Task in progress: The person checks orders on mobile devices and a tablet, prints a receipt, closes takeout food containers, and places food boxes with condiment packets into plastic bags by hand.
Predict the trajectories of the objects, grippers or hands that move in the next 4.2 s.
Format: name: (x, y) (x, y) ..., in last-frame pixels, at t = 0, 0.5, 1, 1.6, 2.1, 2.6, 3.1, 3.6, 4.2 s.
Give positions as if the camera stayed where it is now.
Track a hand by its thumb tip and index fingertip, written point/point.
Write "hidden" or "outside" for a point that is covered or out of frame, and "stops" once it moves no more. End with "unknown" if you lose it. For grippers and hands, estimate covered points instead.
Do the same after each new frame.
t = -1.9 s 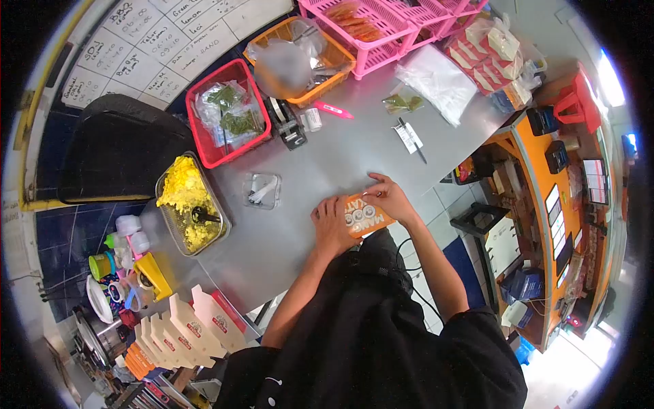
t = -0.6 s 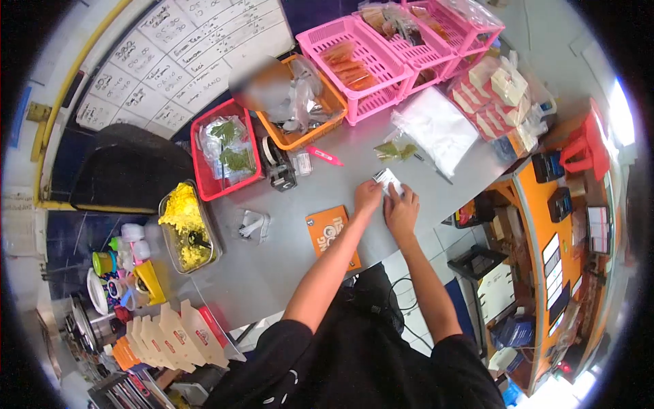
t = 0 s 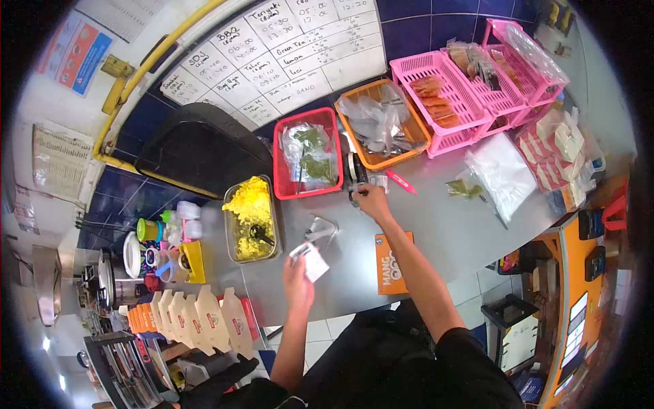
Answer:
white paper receipt: (310, 262) (294, 301) (311, 289) (505, 294) (577, 307) (580, 295) (565, 297) (583, 299) (541, 306)
left hand: (303, 254)/(303, 244) (286, 292)/(290, 285) (306, 293)/(304, 282) (497, 276)/(503, 264) (571, 306)/(574, 295) (565, 300)/(569, 284) (555, 288)/(558, 278) (570, 287)/(572, 278) (532, 301)/(537, 291)
right hand: (356, 191)/(359, 189) (366, 186)/(369, 179) (378, 197)/(384, 193) (510, 310)/(529, 297) (568, 323)/(576, 315) (573, 306)/(583, 290) (555, 307)/(551, 290) (586, 290)/(583, 286) (535, 296)/(530, 286)

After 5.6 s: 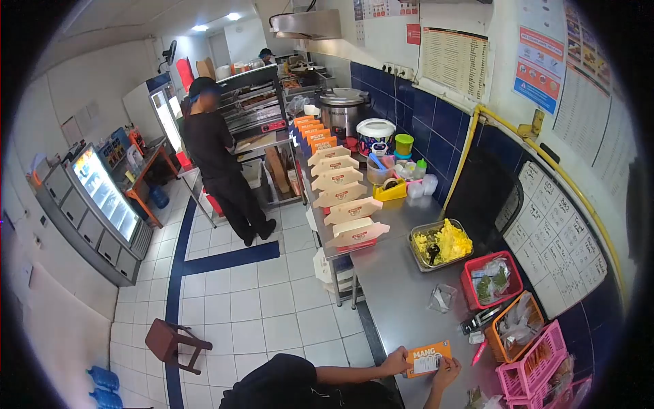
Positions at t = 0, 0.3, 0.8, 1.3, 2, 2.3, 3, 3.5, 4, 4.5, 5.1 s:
orange takeout food box: (428, 359) (428, 359) (429, 359) (428, 370) (427, 391) (427, 388) outside outside stops
white paper receipt: (426, 363) (426, 363) (428, 364) (424, 373) (427, 392) (428, 391) outside outside outside stops
left hand: (413, 362)/(406, 354) (412, 361)/(405, 352) (415, 362)/(402, 353) (413, 368)/(408, 359) (408, 384)/(408, 382) (410, 387)/(430, 366) outside outside outside outside outside
right hand: (443, 358)/(445, 357) (442, 357)/(447, 355) (445, 355)/(449, 354) (445, 374)/(441, 376) (442, 399)/(440, 402) outside outside outside outside outside outside

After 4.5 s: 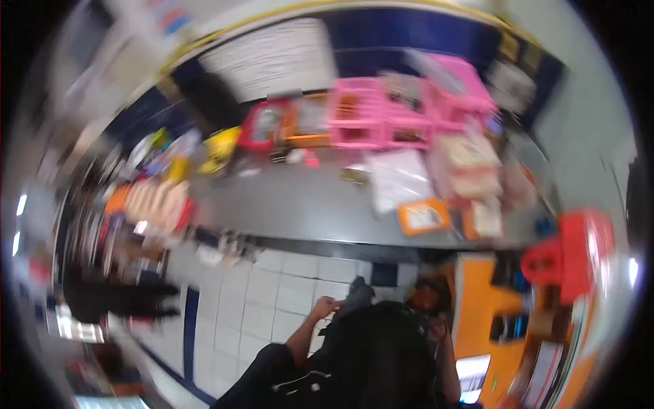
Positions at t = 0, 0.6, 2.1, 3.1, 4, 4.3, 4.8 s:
left hand: (342, 303)/(339, 306) (333, 340)/(331, 339) (213, 301)/(213, 299) (225, 304)/(221, 295) (311, 323)/(310, 319) (323, 312)/(322, 311) (337, 299)/(339, 297)
right hand: (429, 325)/(429, 317) (450, 285)/(458, 274) (286, 342)/(295, 340) (351, 360)/(354, 358) (331, 403)/(326, 404) (344, 392)/(341, 394) (514, 368)/(535, 377)

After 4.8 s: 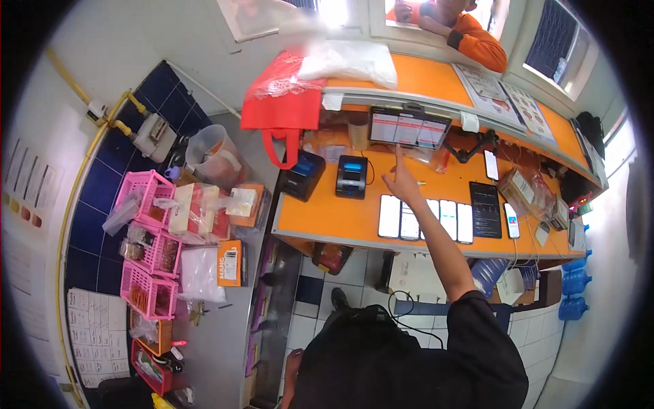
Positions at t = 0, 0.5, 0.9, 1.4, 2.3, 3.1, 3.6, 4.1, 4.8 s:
left hand: (303, 349)/(303, 346) (292, 326)/(293, 325) (323, 309)/(322, 305) (329, 319)/(326, 313) (318, 321)/(318, 324) (347, 341)/(352, 345) (340, 349)/(345, 353) unknown
right hand: (385, 174)/(400, 145) (384, 183)/(396, 153) (413, 174)/(417, 143) (419, 171)/(425, 139) (316, 54)/(311, 50) (304, 108)/(302, 104) (322, 106)/(321, 102) unknown

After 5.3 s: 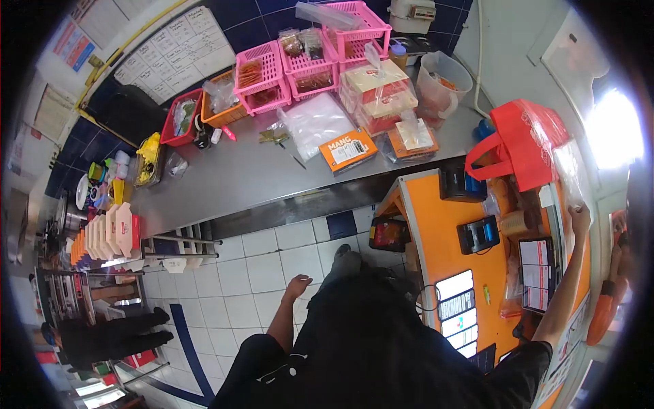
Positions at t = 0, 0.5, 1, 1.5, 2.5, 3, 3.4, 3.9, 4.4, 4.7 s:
clear plastic carrier bag: (574, 184) (592, 197) (602, 228) (453, 276) (367, 260) (362, 251) stops
left hand: (311, 277)/(308, 277) (315, 266)/(312, 266) (357, 244)/(355, 229) (451, 287)/(455, 242) (364, 245)/(366, 246) (357, 238)/(360, 238) (356, 236)/(361, 235) (368, 244)/(371, 239) (360, 235)/(366, 235) (366, 238)/(371, 236)
right hand: (573, 203)/(579, 197) (608, 193)/(608, 191) (618, 225)/(619, 221) (479, 247)/(480, 243) (504, 302)/(530, 299) (506, 299)/(531, 298) (494, 291)/(519, 291) (397, 291)/(401, 274) (392, 287)/(400, 271) (390, 290)/(399, 273)

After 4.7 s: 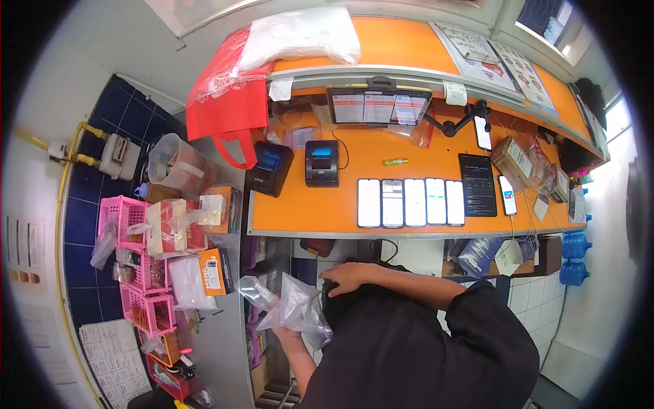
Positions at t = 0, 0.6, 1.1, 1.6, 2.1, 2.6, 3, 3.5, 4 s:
clear plastic carrier bag: (291, 307) (296, 271) (296, 295) (330, 300) (269, 371) (253, 391) outside outside (164, 213)
left hand: (275, 300)/(277, 293) (260, 297)/(265, 287) (243, 330)/(243, 320) (258, 338)/(259, 327) (264, 382)/(261, 387) (257, 404)/(254, 408) outside outside (187, 353)/(181, 347)
right hand: (331, 294)/(322, 275) (317, 245)/(316, 240) (329, 252)/(321, 253) (304, 314)/(302, 305) (271, 361)/(276, 360) (266, 384)/(260, 379) outside outside (177, 212)/(166, 197)

